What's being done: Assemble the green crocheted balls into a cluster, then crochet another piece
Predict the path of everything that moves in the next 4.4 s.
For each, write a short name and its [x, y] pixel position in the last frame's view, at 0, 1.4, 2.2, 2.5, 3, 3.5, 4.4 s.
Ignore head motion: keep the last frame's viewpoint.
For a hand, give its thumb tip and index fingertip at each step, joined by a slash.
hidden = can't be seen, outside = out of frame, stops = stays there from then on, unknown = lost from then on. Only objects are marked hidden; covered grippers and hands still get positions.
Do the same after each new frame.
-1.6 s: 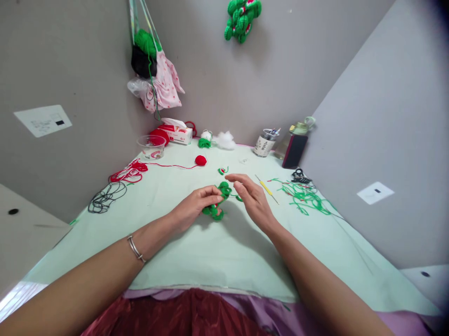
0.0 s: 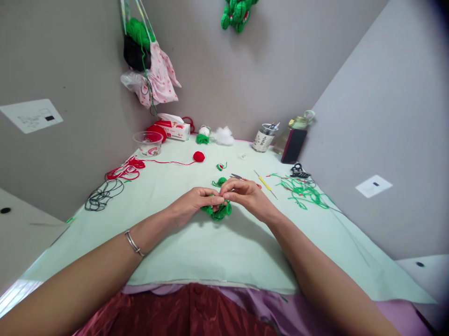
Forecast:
green crocheted ball cluster: [218, 208] [216, 194] [207, 199] [207, 200] [205, 197] [219, 191] [218, 190]
thin metal yarn needle: hidden [234, 174] [224, 185] [224, 185] [220, 186] hidden hidden
left hand: [226, 200]/[222, 207] [215, 178]/[220, 190] [206, 173]/[217, 189] [207, 174]/[218, 189] [205, 173]/[215, 185] [213, 178]/[222, 177] [212, 179]/[217, 174]
right hand: [223, 195]/[221, 196] [237, 177]/[236, 172] [228, 185]/[227, 184] [230, 186]/[226, 186] [225, 188]/[219, 190] [226, 185]/[224, 189] [223, 189]/[218, 187]

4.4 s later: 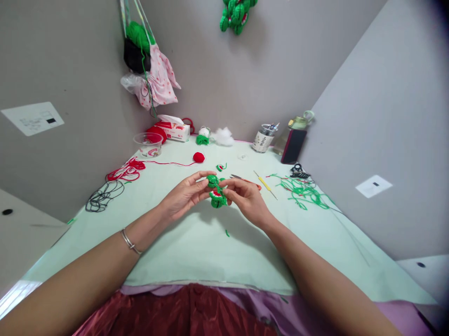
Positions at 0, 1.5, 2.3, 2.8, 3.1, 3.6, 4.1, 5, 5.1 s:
green crocheted ball cluster: [217, 191] [224, 214] [215, 195] stops
left hand: [212, 180]/[216, 175] [226, 205]/[230, 201] [215, 185]/[219, 181] [216, 186]/[219, 180] [218, 194]/[220, 185] [218, 196]/[214, 185] stops
right hand: [222, 190]/[218, 188] [228, 182]/[231, 190] [229, 188]/[224, 191] [230, 191]/[224, 195] [225, 193]/[221, 197] [220, 191]/[221, 196] stops

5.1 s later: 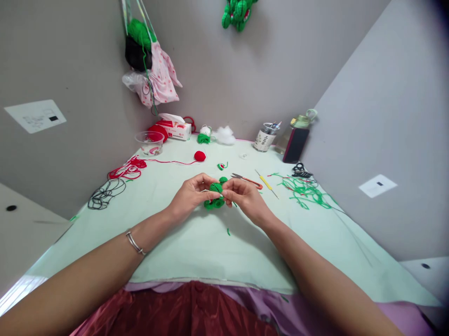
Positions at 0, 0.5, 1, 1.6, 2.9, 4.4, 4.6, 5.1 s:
green crocheted ball cluster: [214, 196] [213, 199] [219, 209] [213, 224] [211, 201] stops
red thread snips: [248, 181] [248, 181] [248, 181] [248, 181] [248, 181] [224, 187] [223, 188] [246, 170]
thin metal yarn needle: hidden hidden [234, 178] hidden [226, 207] stops
left hand: [221, 194]/[216, 186] [224, 197]/[222, 189] [227, 202]/[229, 203] [230, 209]/[226, 207] [215, 186]/[220, 179] [219, 194]/[221, 174] [220, 194]/[222, 175] [219, 190]/[221, 173]
right hand: [221, 191]/[224, 194] [224, 195]/[219, 185] [234, 179]/[234, 183] [233, 178]/[239, 185] [260, 176]/[259, 176] [226, 190]/[224, 197] [226, 190]/[224, 197] [244, 173]/[244, 176]

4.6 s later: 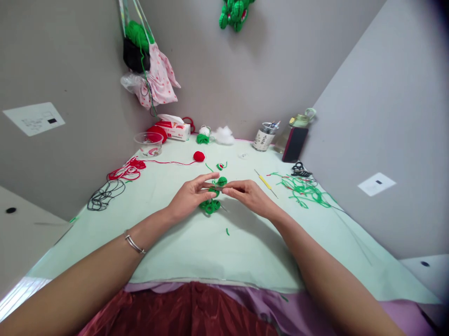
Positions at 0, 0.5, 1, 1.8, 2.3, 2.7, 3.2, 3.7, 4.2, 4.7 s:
green crocheted ball cluster: [210, 203] [209, 202] [222, 212] [189, 185] stops
red thread snips: [222, 188] [244, 170] [258, 186] stops
small crocheted watermelon slice: [240, 192] [240, 192] [240, 192] [240, 192] [229, 202] [214, 200] [219, 198] [209, 194] [207, 200] [214, 200]
left hand: [219, 195]/[220, 175] [217, 190]/[219, 173] [222, 195]/[232, 190] [196, 167]/[198, 168] [229, 199]/[229, 184] [217, 194]/[224, 193] [219, 192]/[230, 192] [217, 182]/[222, 186] [220, 186]/[224, 196] [226, 199]/[229, 205]
right hand: [225, 190]/[223, 197] [242, 173]/[243, 176] [227, 189]/[220, 191] [251, 189]/[247, 192] [228, 193]/[227, 197] [234, 185]/[232, 184] [223, 189]/[221, 192] [223, 201]/[223, 202] [226, 197]/[224, 197] [234, 178]/[233, 178]

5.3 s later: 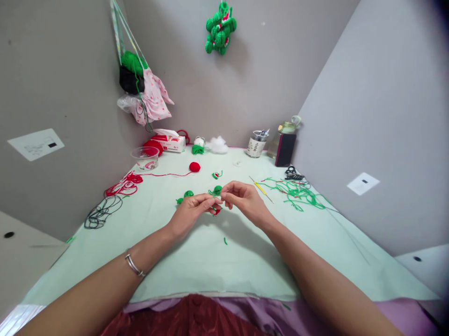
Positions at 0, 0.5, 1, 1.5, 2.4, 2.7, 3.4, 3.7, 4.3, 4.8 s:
small crocheted watermelon slice: [217, 210] [208, 213] [211, 211] [214, 210] hidden hidden hidden hidden hidden [212, 201]
left hand: [216, 199]/[223, 204] [213, 199]/[218, 204] [213, 204]/[218, 212] [217, 203]/[220, 215] [210, 199]/[219, 199] [209, 200]/[218, 199] [210, 200]/[220, 195] [211, 200]/[221, 197] [209, 201]/[219, 197] [208, 201]/[219, 192]
right hand: [221, 194]/[222, 196] [220, 195]/[219, 199] [216, 199]/[218, 203] [221, 203]/[221, 204] [217, 200]/[213, 202] [217, 200]/[210, 199] [217, 201]/[213, 204] stops

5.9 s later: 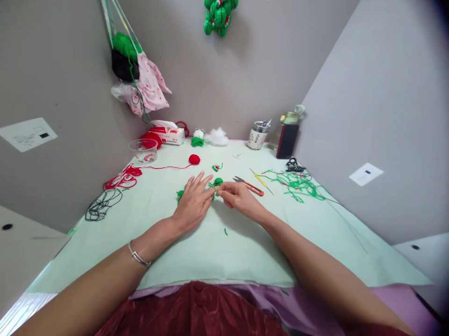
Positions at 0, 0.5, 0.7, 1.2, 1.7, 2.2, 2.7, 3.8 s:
small crocheted watermelon slice: [214, 195] [210, 196] [211, 196] [209, 192] [212, 188] [216, 200] [215, 206] [215, 211]
left hand: [208, 195]/[220, 190] [208, 190]/[211, 190] [212, 189]/[211, 191] [207, 188]/[206, 192] [207, 189]/[202, 192] [214, 193]/[212, 197] [220, 202]/[214, 201] [223, 207]/[214, 206]
right hand: [219, 192]/[219, 199] [217, 191]/[217, 197] [217, 192]/[216, 198] [219, 191]/[217, 195] [219, 188]/[217, 192] [223, 184]/[224, 186] [228, 178]/[228, 180] [231, 175]/[230, 176]

